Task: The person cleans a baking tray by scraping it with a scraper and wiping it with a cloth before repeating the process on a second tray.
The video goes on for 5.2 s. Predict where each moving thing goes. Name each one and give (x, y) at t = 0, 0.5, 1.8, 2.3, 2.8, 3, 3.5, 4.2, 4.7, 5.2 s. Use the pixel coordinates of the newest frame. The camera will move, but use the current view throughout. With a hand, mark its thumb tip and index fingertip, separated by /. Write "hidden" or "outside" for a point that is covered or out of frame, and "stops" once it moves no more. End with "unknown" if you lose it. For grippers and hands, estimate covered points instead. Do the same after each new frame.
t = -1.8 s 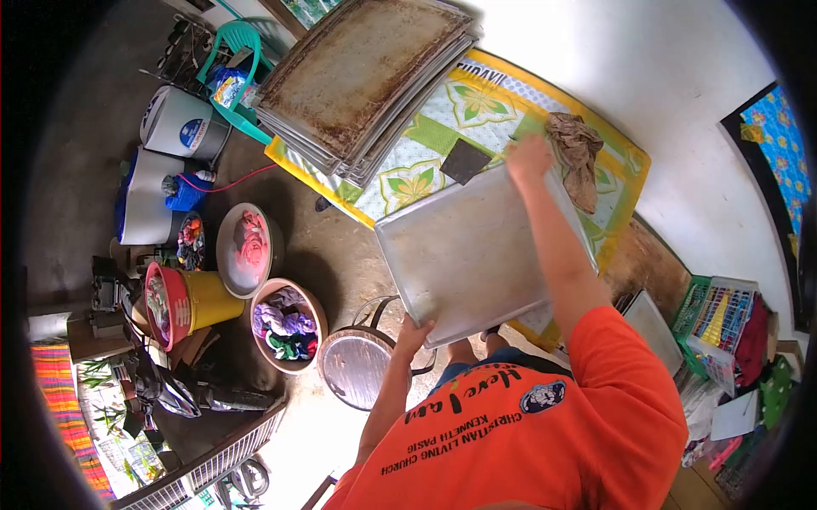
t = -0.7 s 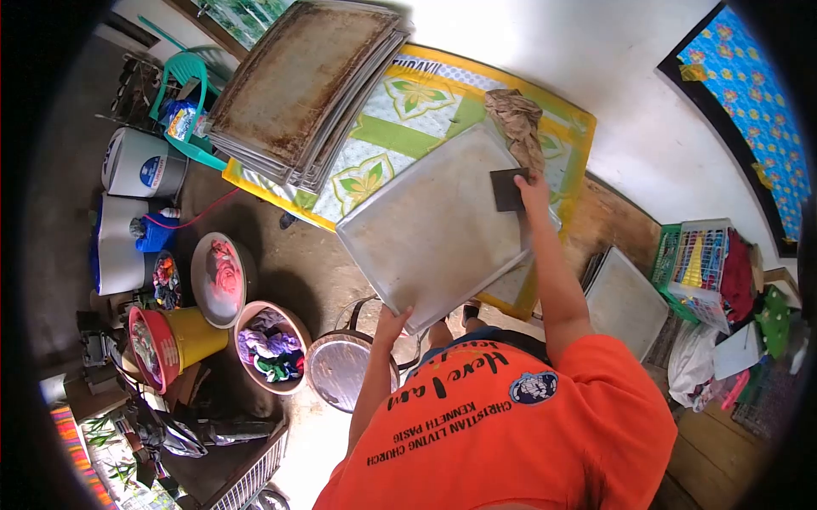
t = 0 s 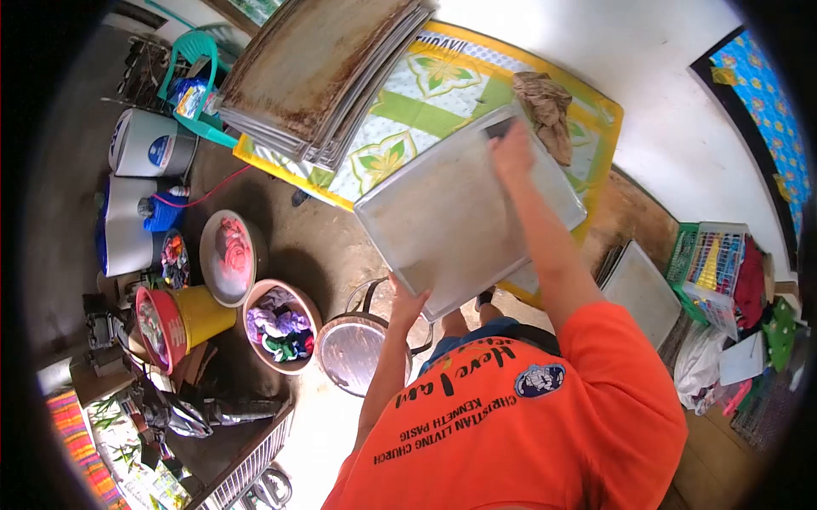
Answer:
dark square scraper: (503, 130) (474, 143) (532, 157) (558, 156) (557, 173) (556, 180) (561, 172) (480, 140) (506, 108) (488, 118)
left hand: (426, 290)/(383, 269) (430, 294)/(391, 273) (426, 297)/(398, 274) stops
right hand: (491, 143)/(515, 127) (459, 158)/(480, 140) (516, 169)/(539, 151) (552, 166)/(574, 147) (497, 218)/(495, 197) (557, 193)/(554, 183) (555, 182)/(555, 171) (481, 147)/(481, 143) (510, 109)/(509, 109) (491, 123)/(488, 116)

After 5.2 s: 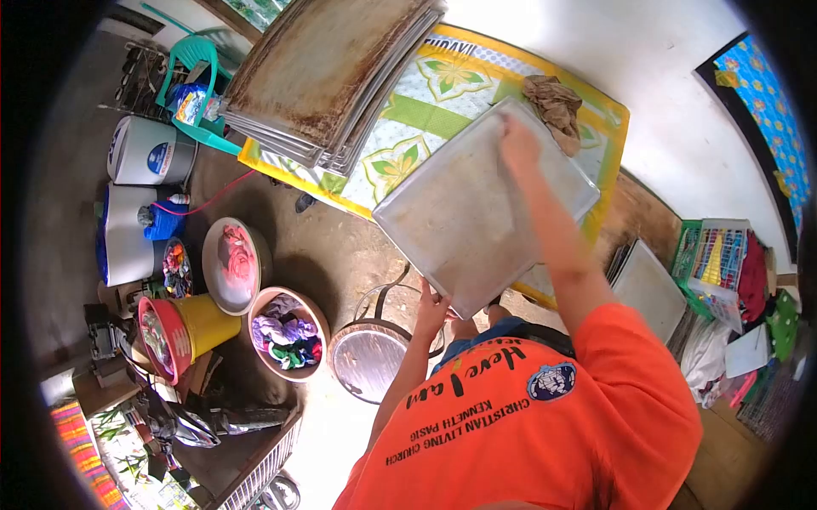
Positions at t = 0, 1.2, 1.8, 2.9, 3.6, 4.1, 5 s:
dark square scraper: (504, 122) (483, 142) (464, 171) (446, 225) (416, 252) (407, 230) (415, 238)
left hand: (449, 298)/(419, 277) (448, 295)/(419, 272) (448, 295)/(421, 271) (456, 304)/(455, 298) stops
right hand: (507, 127)/(503, 120) (488, 151)/(483, 141) (455, 192)/(454, 191) (443, 220)/(456, 215) (429, 265)/(421, 270) (424, 234)/(412, 229) (420, 232)/(426, 216)

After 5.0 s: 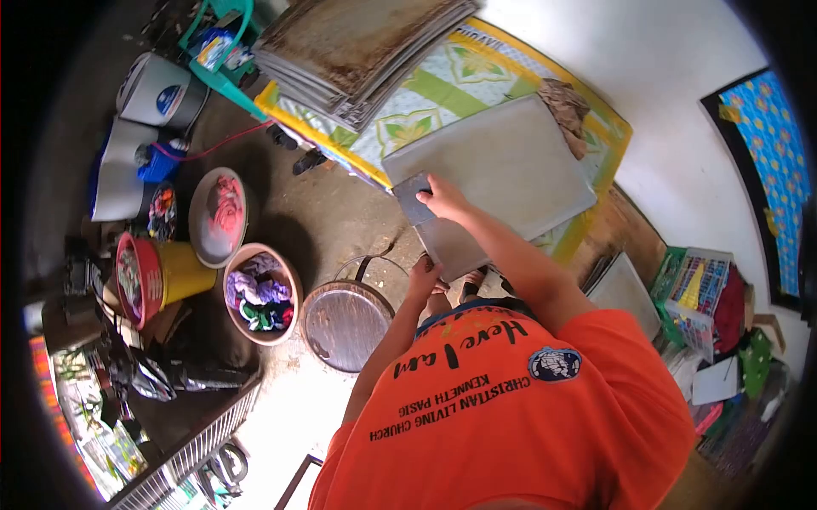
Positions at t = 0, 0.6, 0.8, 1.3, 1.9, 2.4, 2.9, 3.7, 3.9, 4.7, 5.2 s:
silver baking tray: (489, 182) (490, 182) (490, 183) (489, 183) (488, 185) (486, 185) (477, 188) (473, 190) stops
dark square scraper: (415, 199) (574, 180) (487, 182) (438, 214) (393, 193) (456, 183) (550, 124) (545, 114) (494, 114) (408, 150) (514, 138)
left hand: (441, 263)/(438, 263) (438, 257)/(419, 236) (441, 261)/(425, 241) (448, 285)/(451, 265) (445, 281)/(448, 267) (437, 269)/(432, 261) (421, 271)/(397, 245) stops
right hand: (421, 193)/(429, 180) (571, 183)/(598, 172) (485, 197)/(506, 172) (440, 230)/(457, 202) (401, 199)/(409, 170) (466, 192)/(472, 179) (552, 123)/(567, 117) (547, 113)/(552, 102) (496, 126)/(495, 113) (397, 151)/(408, 160) (505, 133)/(517, 128)

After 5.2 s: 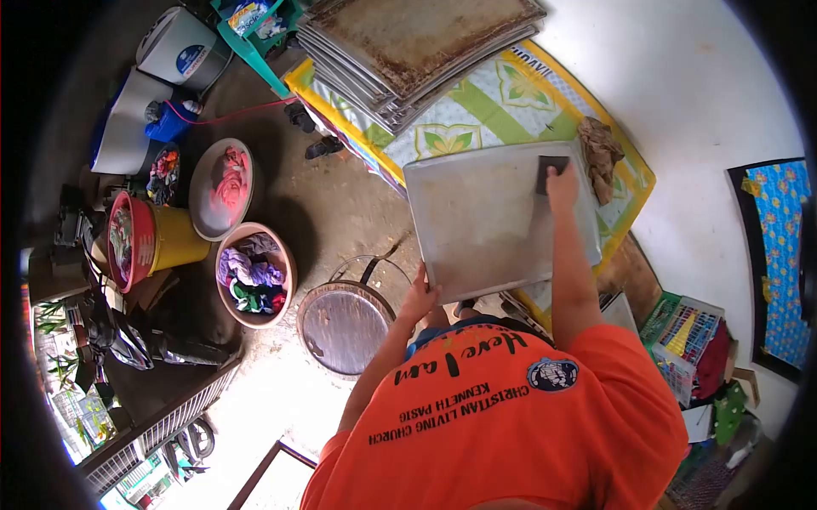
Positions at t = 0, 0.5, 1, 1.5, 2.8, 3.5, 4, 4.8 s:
dark square scraper: (551, 173) (487, 180) (467, 149) (435, 199) (531, 228) (559, 208) (577, 228) (561, 236)
left hand: (438, 291)/(419, 260) (437, 289)/(418, 260) (437, 289)/(417, 259) (439, 289)/(420, 259) (433, 276)/(437, 267) (440, 282)/(434, 263) (440, 283)/(421, 256) (436, 282)/(420, 254)
right hand: (544, 166)/(555, 163) (489, 175)/(506, 159) (470, 151)/(474, 131) (439, 202)/(439, 179) (536, 228)/(542, 213) (555, 216)/(572, 209) (571, 234)/(593, 229) (563, 243)/(585, 229)

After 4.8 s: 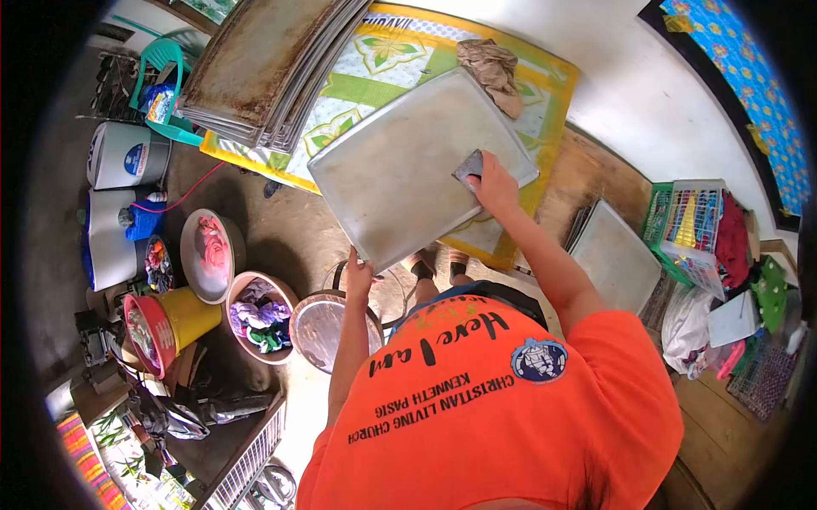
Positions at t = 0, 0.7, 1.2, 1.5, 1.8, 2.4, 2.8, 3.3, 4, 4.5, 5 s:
silver baking tray: (420, 166) (426, 164) (430, 165) (432, 167) (432, 170) (434, 172) (433, 172) (443, 165) (438, 167) (429, 168) (431, 163)
dark square scraper: (470, 170) (531, 145) (521, 152) (526, 148) (533, 144) (540, 144) (541, 144) (498, 165) (409, 215) (406, 212) (328, 258)
left hand: (371, 264)/(351, 244) (370, 263)/(353, 249) (371, 263)/(354, 247) (377, 265)/(364, 248) (377, 265)/(361, 249) (377, 266)/(365, 248) (385, 264)/(370, 248) (380, 247)/(396, 246) (365, 260)/(385, 260) (362, 274)/(388, 269) (371, 280)/(387, 274)
right hand: (475, 176)/(494, 151) (525, 148)/(550, 133) (516, 151)/(542, 134) (527, 145)/(553, 129) (527, 143)/(553, 128) (525, 146)/(551, 133) (527, 143)/(554, 133) (486, 169)/(510, 154) (412, 226)/(421, 199) (406, 222)/(419, 194) (348, 263)/(333, 262)

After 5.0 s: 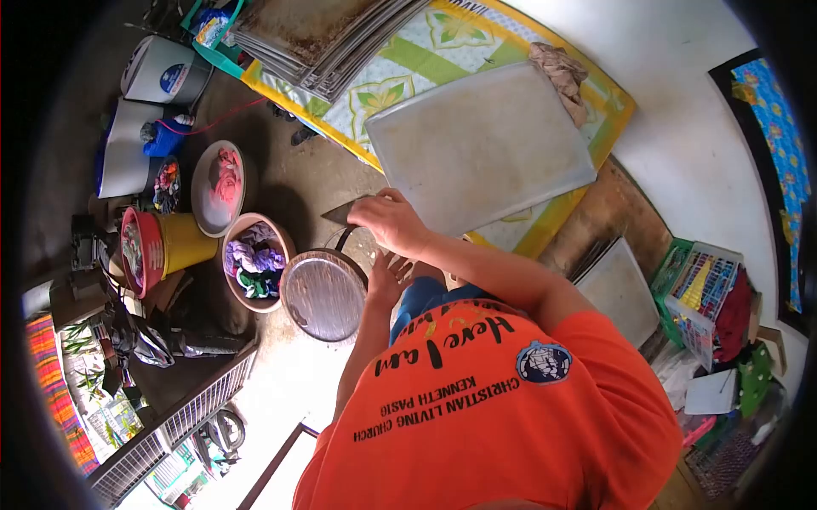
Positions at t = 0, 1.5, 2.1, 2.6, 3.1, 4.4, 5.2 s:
silver baking tray: (479, 147) (450, 143) (455, 144) (462, 146) (455, 148) (462, 149) (462, 149)
dark square scraper: (345, 213) (397, 71) stops
crumpled brown cloth: (560, 76) (533, 87) (362, 171) (416, 125) (532, 97) (397, 235) (358, 175)
left hand: (380, 250)/(397, 249) (407, 228)/(377, 202) (409, 227)/(382, 202) (399, 196)/(389, 204) (400, 191)/(389, 200) (342, 186)/(355, 187) (360, 221)/(396, 227)
right hand: (364, 224)/(350, 219) (526, 83)/(533, 69) (337, 182)/(331, 175) (409, 137)/(403, 122) (530, 94)/(526, 79) (407, 210)/(403, 198) (357, 180)/(350, 157)

